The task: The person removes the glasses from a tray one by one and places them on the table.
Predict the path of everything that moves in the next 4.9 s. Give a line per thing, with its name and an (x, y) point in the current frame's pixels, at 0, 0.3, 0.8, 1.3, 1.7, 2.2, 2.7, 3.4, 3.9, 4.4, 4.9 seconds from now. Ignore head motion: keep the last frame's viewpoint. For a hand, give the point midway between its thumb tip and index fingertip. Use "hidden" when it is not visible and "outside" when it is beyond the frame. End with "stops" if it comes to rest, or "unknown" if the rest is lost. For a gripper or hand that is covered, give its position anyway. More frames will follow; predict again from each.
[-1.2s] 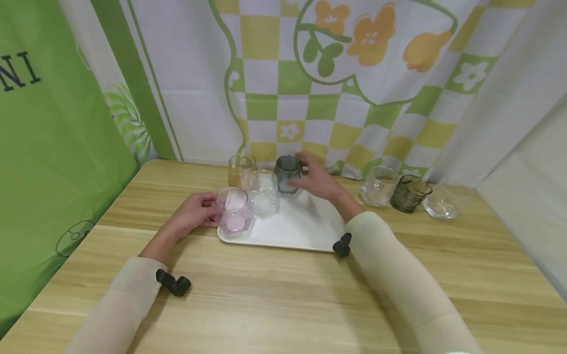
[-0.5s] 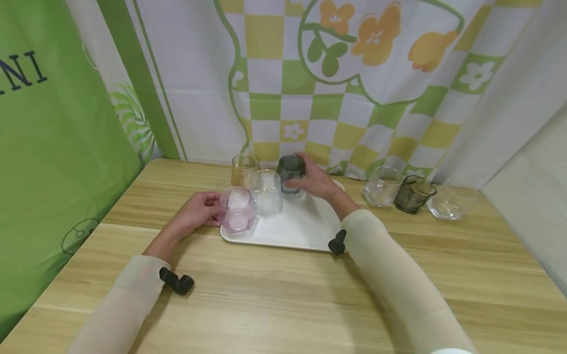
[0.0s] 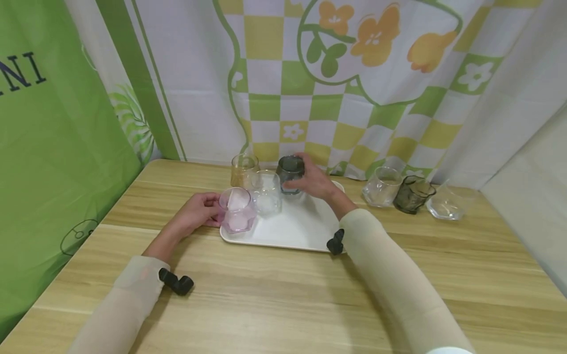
smoky blue-gray faceted glass: (291, 174) (292, 175) (306, 176) (327, 184) (356, 196) (376, 207) (378, 209) (375, 208) stops
right hand: (293, 171) (294, 171) (309, 171) (329, 178) (357, 190) (376, 201) (379, 202) (375, 201) (375, 199) (374, 199) (378, 192)

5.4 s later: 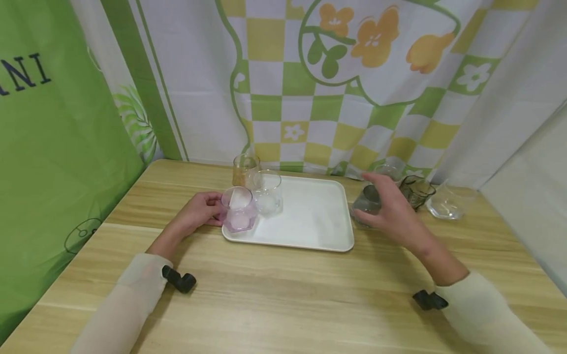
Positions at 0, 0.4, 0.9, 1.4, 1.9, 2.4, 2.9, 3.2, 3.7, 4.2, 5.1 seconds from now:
clear gold-rimmed faceted glass: (268, 193) (268, 193) (268, 193) (268, 193) (268, 193) (270, 192) (270, 191) (271, 190) (274, 189) (280, 183) (315, 173)
right hand: (359, 193) (336, 192) (309, 191) (285, 189) (275, 184) (269, 183) (268, 184) (270, 183) (275, 182) (282, 177) (318, 165)

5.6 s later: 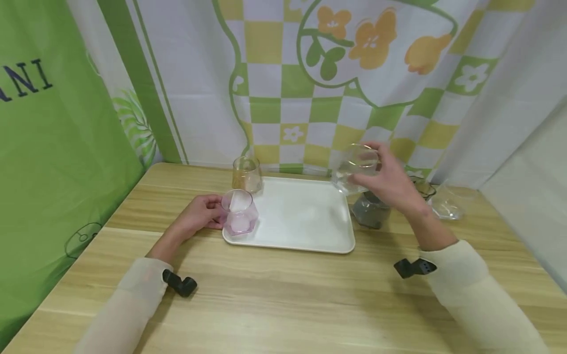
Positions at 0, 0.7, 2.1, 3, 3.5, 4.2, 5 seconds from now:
clear gold-rimmed faceted glass: (356, 169) (411, 176) (415, 215) stops
right hand: (357, 161) (412, 167) (419, 206) (417, 207) (417, 206) (423, 201) (371, 191)

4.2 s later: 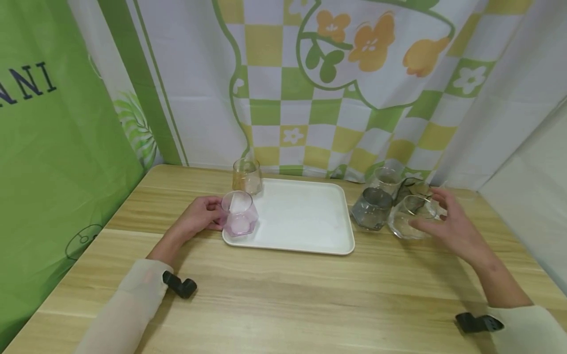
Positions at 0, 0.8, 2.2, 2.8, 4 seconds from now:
right hand: (422, 202) (370, 192) (258, 213) (246, 207) (243, 210)

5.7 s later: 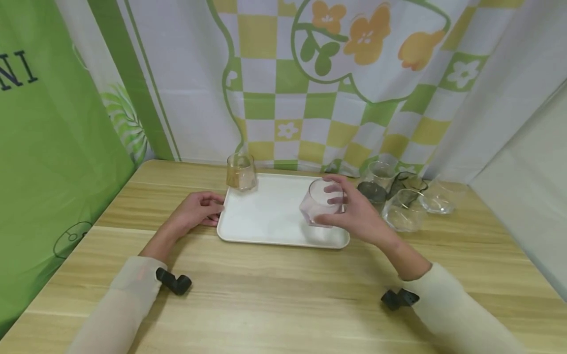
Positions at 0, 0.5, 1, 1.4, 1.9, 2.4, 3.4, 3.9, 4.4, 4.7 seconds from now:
pink faceted glass: (322, 203) (356, 216) (392, 226) (419, 230) (443, 228) (452, 224) (444, 218) stops
right hand: (322, 199) (356, 212) (392, 219) (419, 222) (445, 221) (454, 214) (443, 208) (443, 207) (443, 206) (449, 205)

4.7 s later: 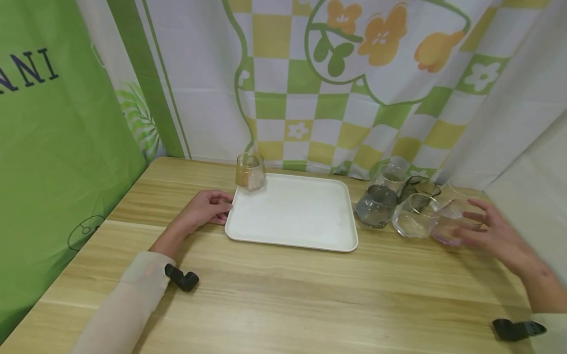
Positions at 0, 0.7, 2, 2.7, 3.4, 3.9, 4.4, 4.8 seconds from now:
right hand: (463, 211) (478, 201) (366, 196) (322, 188) (290, 182) (268, 174) (259, 165) (254, 165)

